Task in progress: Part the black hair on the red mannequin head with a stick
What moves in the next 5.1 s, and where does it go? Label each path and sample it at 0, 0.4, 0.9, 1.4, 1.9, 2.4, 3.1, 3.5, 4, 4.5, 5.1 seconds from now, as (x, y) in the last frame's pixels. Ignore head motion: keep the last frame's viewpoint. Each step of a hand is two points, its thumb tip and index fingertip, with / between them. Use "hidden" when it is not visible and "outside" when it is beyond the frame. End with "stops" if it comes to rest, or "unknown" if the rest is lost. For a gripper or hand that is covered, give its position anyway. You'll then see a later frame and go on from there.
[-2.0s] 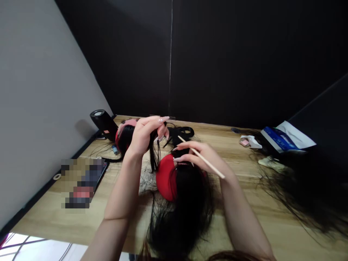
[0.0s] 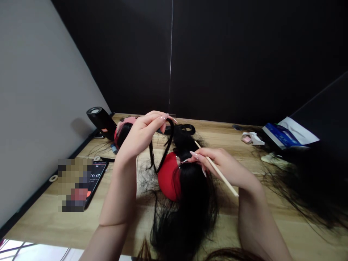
thin wooden stick: (216, 169) (249, 183) (288, 165) (267, 160) (256, 153) (265, 154) (224, 148) (224, 148) (220, 145) (220, 142) (218, 141)
long lock of black hair: (168, 138) (168, 136) (166, 132) (167, 163) (165, 196) (160, 197) stops
left hand: (168, 117)/(163, 134) (165, 114)/(170, 125) (159, 106)/(165, 119) (187, 123)/(177, 141) (188, 171)/(189, 181) (190, 178)/(185, 187) (189, 181)/(184, 189) stops
right hand: (195, 154)/(190, 164) (215, 175)/(211, 186) (257, 157)/(257, 165) (245, 148)/(243, 155) (234, 137)/(232, 147) (234, 132)/(212, 135) (203, 150)/(198, 154) (200, 151)/(198, 160) (196, 152)/(196, 155) stops

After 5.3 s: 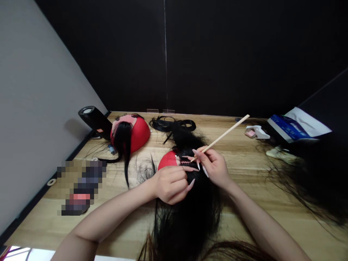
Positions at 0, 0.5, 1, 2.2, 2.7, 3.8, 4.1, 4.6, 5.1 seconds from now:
thin wooden stick: (220, 138) (220, 139) (220, 139) (221, 140) (222, 142) (226, 143) (224, 144) (223, 144) (222, 143)
long lock of black hair: (157, 204) (157, 204) (157, 203) (157, 204) (158, 204) (164, 187) (163, 187) stops
left hand: (189, 184)/(184, 193) (189, 184)/(184, 193) (189, 184)/(184, 193) (189, 184)/(184, 194) (190, 184)/(184, 193) (191, 163)/(184, 163) (188, 165)/(184, 164) (190, 166)/(184, 164) (190, 165)/(187, 165)
right hand: (195, 151)/(195, 156) (196, 151)/(195, 156) (196, 151)/(196, 156) (197, 151)/(196, 158) (204, 148)/(197, 156) (208, 148)/(203, 153) stops

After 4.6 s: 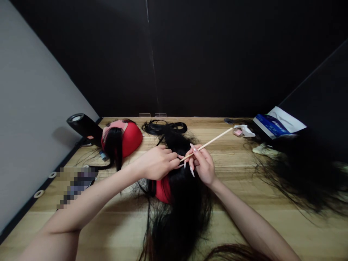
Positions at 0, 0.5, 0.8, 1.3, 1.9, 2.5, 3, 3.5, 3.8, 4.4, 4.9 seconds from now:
thin wooden stick: (207, 144) (205, 144) (205, 145) (204, 146) (203, 145) (201, 144) (201, 146) (201, 148) (200, 149) (198, 145) (208, 146)
long lock of black hair: (152, 188) (152, 187) (152, 188) (150, 186) (151, 183) (151, 183) (147, 180) (143, 181) stops
left hand: (178, 168)/(173, 166) (178, 167)/(176, 166) (173, 167)/(171, 167) (170, 163)/(163, 169) (171, 155)/(162, 168) (170, 153)/(162, 166) (164, 148)/(156, 161) (161, 148)/(153, 162) (161, 148)/(153, 162) (167, 153)/(158, 165) (163, 152)/(154, 164)
right hand: (193, 148)/(191, 154) (192, 146)/(190, 153) (194, 147)/(190, 153) (194, 146)/(191, 153) (192, 146)/(189, 153) (190, 146)/(188, 154) (191, 147)/(185, 154) (187, 153)/(182, 156) (187, 153)/(182, 157) (188, 147)/(185, 155) (189, 151)/(186, 160)

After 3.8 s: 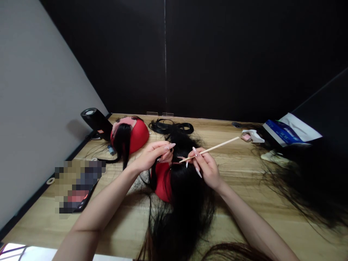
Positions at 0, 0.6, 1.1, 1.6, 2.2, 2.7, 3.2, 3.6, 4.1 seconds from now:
thin wooden stick: (209, 150) (207, 146) (219, 147) (217, 147) (217, 147) (219, 152) (222, 148) (231, 147) (218, 184)
left hand: (172, 146)/(163, 158) (176, 151)/(166, 162) (173, 149)/(163, 161) (174, 150)/(163, 162) (172, 149)/(163, 161) (171, 148)/(161, 160) (172, 149)/(162, 162) (172, 149)/(164, 163) (168, 145)/(160, 159)
right hand: (196, 153)/(191, 157) (197, 147)/(194, 155) (199, 151)/(195, 159) (195, 153)/(192, 161) (195, 154)/(192, 163) (196, 155)/(194, 168) (200, 150)/(197, 162) (207, 148)/(202, 160) (193, 173)/(182, 171)

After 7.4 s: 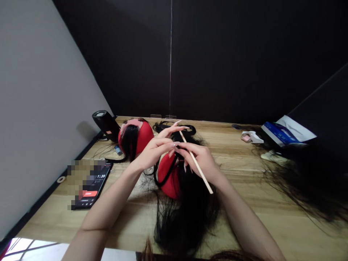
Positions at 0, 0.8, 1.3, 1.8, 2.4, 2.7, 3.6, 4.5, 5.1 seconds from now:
thin wooden stick: (196, 162) (237, 150) (243, 154) (233, 175) (242, 164) (267, 163) (212, 137) (208, 135) (207, 136)
long lock of black hair: (168, 171) (164, 184) (160, 199) stops
left hand: (177, 144)/(170, 159) (183, 154)/(176, 166) (194, 187)/(188, 192) (194, 187)/(186, 192) (191, 182)/(184, 189) (191, 179)/(184, 186) (193, 187)/(185, 192) stops
right hand: (178, 152)/(173, 145) (214, 132)/(204, 136) (207, 140)/(201, 144) (200, 145)/(200, 153) (213, 138)/(212, 149) (220, 137)/(209, 139) (189, 149)/(192, 156) (186, 150)/(191, 156) (185, 151)/(190, 156)

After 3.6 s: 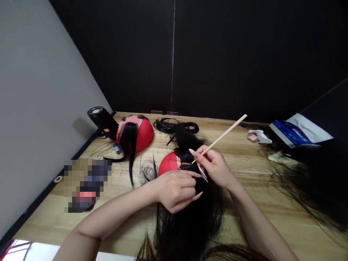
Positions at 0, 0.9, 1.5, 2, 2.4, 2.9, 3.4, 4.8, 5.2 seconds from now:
thin wooden stick: (219, 139) (215, 137) (213, 138) (213, 136) (212, 136) (213, 137) (216, 140) stops
long lock of black hair: (159, 207) (159, 207) (159, 208) (159, 208) (159, 208) (159, 208) (159, 207) (161, 189) (162, 190)
left hand: (198, 197)/(187, 201) (197, 198)/(187, 201) (197, 197)/(187, 201) (196, 197)/(188, 201) (197, 197)/(187, 201) (197, 197)/(188, 202) (195, 192)/(188, 198) (194, 167)/(186, 166) (190, 167)/(186, 168)
right hand: (192, 152)/(196, 159) (189, 154)/(194, 159) (188, 154)/(193, 160) (188, 153)/(193, 158) (189, 154)/(193, 158) (189, 154)/(193, 158) (198, 146)/(198, 155) (202, 146)/(200, 153) (202, 143)/(200, 152)

